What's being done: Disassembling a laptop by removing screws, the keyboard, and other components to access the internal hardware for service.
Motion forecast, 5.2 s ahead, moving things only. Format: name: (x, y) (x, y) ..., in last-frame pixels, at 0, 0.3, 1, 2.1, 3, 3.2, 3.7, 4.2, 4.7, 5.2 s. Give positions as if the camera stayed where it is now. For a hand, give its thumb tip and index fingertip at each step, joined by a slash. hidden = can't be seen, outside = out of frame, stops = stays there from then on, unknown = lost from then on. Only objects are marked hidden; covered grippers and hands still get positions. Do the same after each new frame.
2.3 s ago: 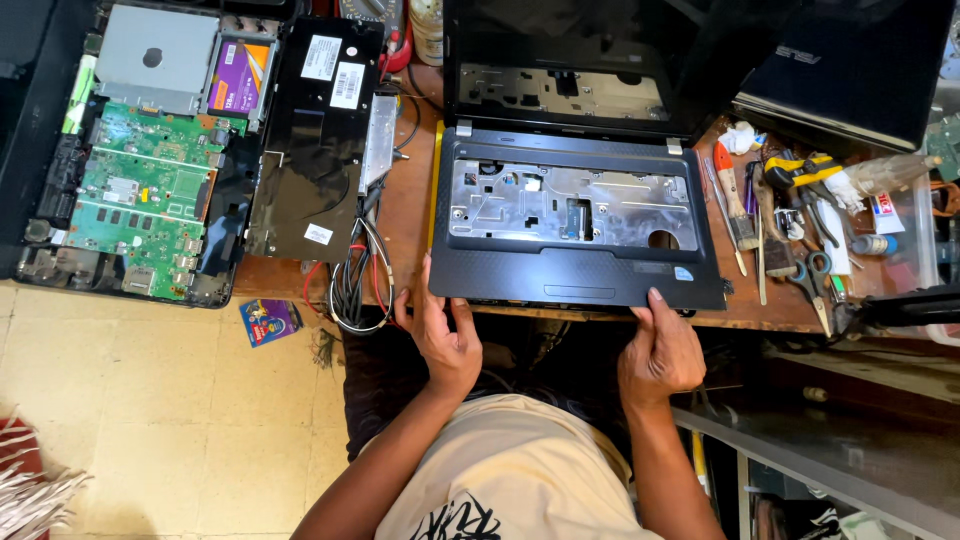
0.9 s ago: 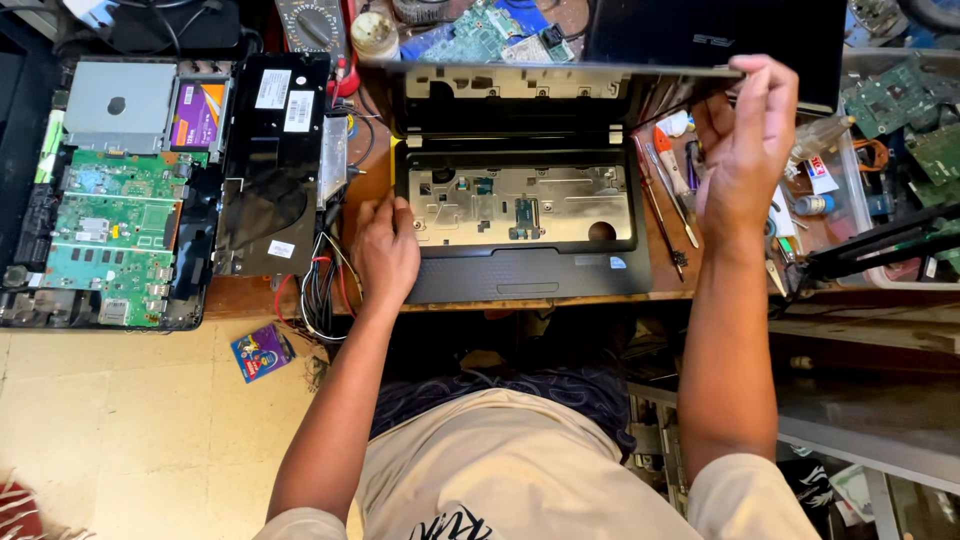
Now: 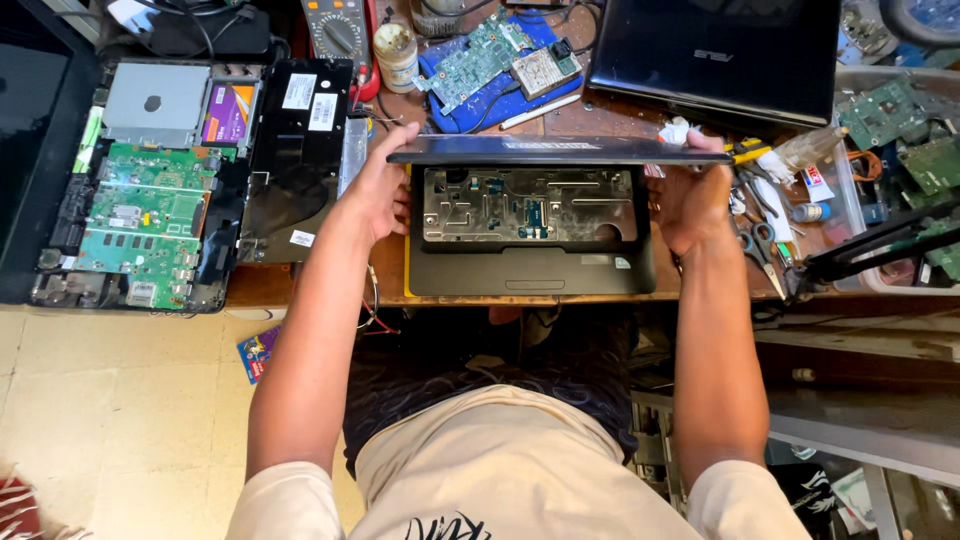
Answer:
black Compaq laptop: (537, 202) (560, 176) (546, 152) (521, 186) stops
laptop palmrest cover with metal plate: (530, 225) (538, 267) hidden hidden hidden hidden hidden hidden hidden hidden
left hand: (424, 113)/(424, 179) (421, 122)/(427, 134) (397, 149)/(380, 110) (405, 199)/(393, 152) (343, 191)/(391, 147) (344, 189)/(396, 151) (354, 185)/(402, 140) (352, 189)/(401, 145) (357, 183)/(403, 140) (349, 187)/(394, 146)
right hand: (697, 132)/(639, 143) (704, 150)/(702, 108) (669, 163)/(719, 118) (672, 183)/(653, 153) (704, 194)/(668, 155) (695, 193)/(655, 152) (720, 204)/(664, 148) stops

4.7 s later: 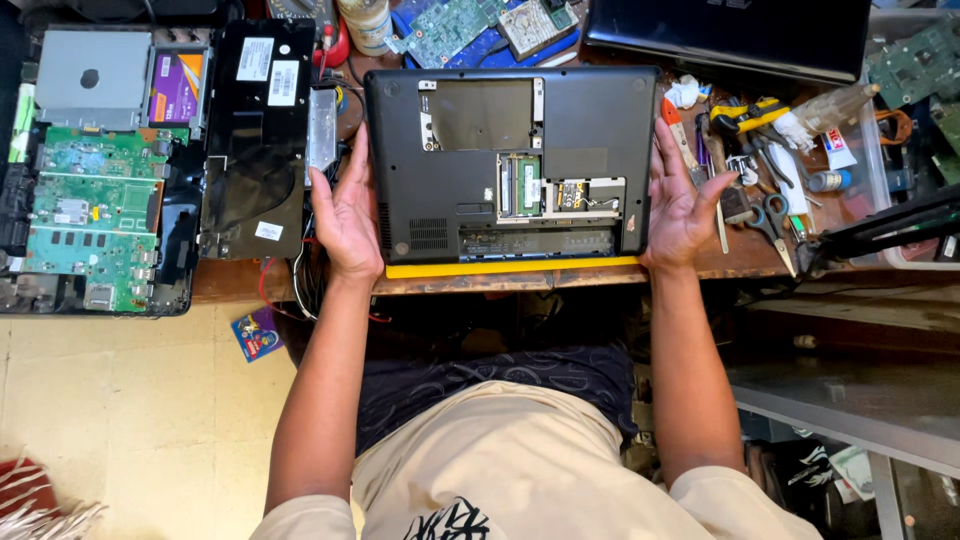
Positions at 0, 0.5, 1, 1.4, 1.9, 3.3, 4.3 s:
black Compaq laptop: (511, 165) (510, 164) (512, 163) (512, 163) (511, 162) (522, 201) (513, 205)
left hand: (317, 172)/(370, 117) (312, 174)/(361, 123) (312, 172)/(361, 123) (314, 173)/(361, 123) (313, 175)/(360, 122) (366, 118)/(412, 112) (404, 243)/(378, 196)
right hand: (738, 181)/(663, 118) (734, 179)/(663, 117) (734, 176)/(664, 117) (732, 176)/(662, 118) (724, 180)/(665, 117) (632, 204)/(636, 192) (594, 289)/(620, 204)

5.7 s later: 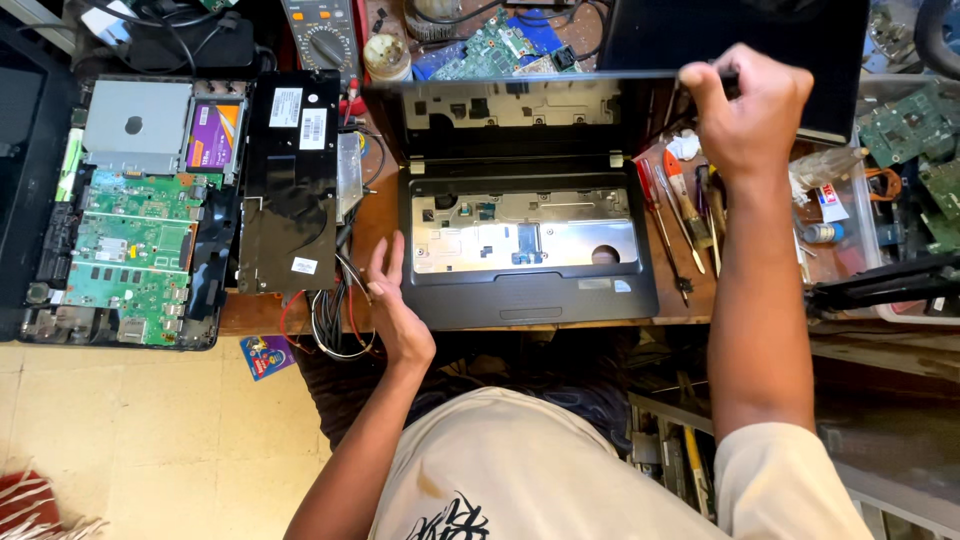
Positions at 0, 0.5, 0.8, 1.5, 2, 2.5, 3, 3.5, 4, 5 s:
black Compaq laptop: (525, 210) (521, 192) (522, 195) (522, 197) (520, 197) (524, 194) (516, 126) stops
laptop palmrest cover with metal plate: (525, 247) (521, 239) (523, 240) (526, 243) (528, 243) (529, 243) (530, 242) (536, 240) (537, 232) (223, 202)
left hand: (369, 287)/(388, 242) (374, 285)/(384, 238) (372, 267)/(392, 231) (399, 264)/(404, 232) (469, 331)/(391, 246) (473, 329)/(404, 248) (472, 329)/(405, 252) (470, 327)/(400, 250) (438, 352)/(371, 262) (260, 317)/(269, 320)
right hand: (687, 71)/(714, 100) (690, 15)/(697, 28) (604, 259)/(649, 203) (591, 326)/(631, 258) (599, 318)/(642, 261) (657, 227)/(650, 222) (644, 216)/(644, 228) (666, 211)/(660, 214) (688, 189)/(666, 176) (306, 147)/(320, 98)

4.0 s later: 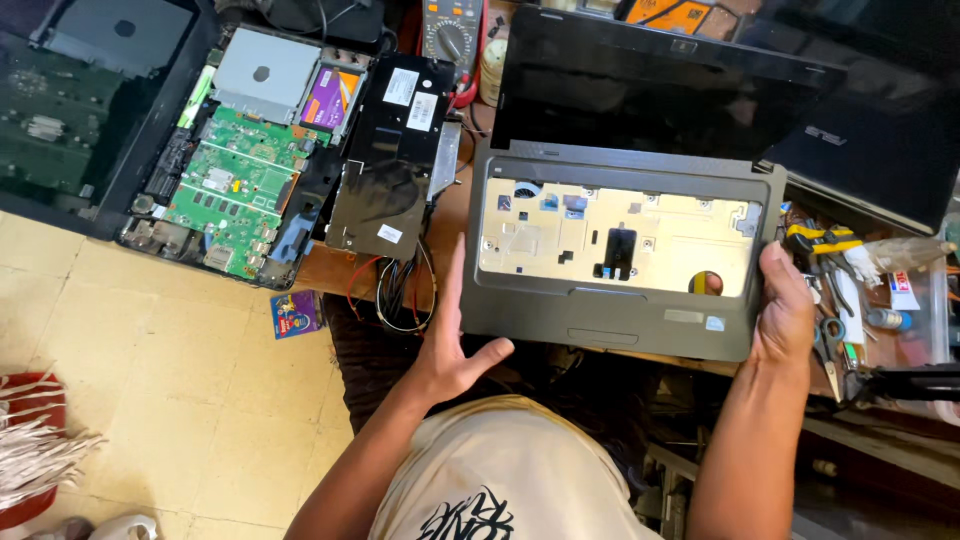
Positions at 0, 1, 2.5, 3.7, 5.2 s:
black Compaq laptop: (638, 135) (638, 135) (608, 228) (605, 225) (616, 220)
laptop palmrest cover with metal plate: (618, 251) (334, 157) (354, 174) stops
left hand: (508, 339)/(460, 243) (335, 272)/(341, 277) (504, 220)/(506, 195) (493, 247)/(498, 207) (489, 246)/(498, 209)
right hand: (771, 243)/(749, 227) (414, 127)/(436, 85) (683, 250)/(665, 256) stops

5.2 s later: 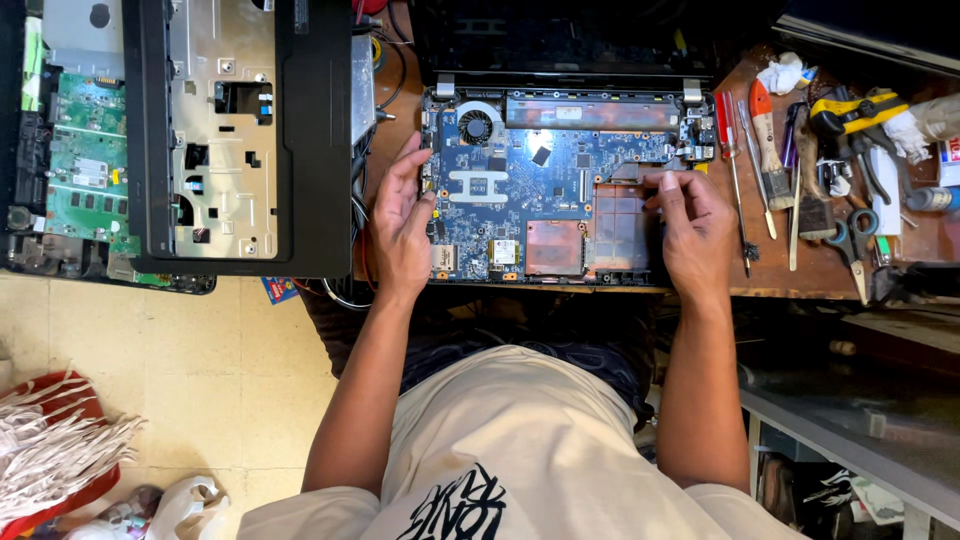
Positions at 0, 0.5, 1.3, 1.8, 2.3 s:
right hand: (667, 174)/(650, 180) (670, 172)/(650, 179) (585, 224)/(579, 204) (580, 233)/(576, 217) (505, 286)/(504, 280)

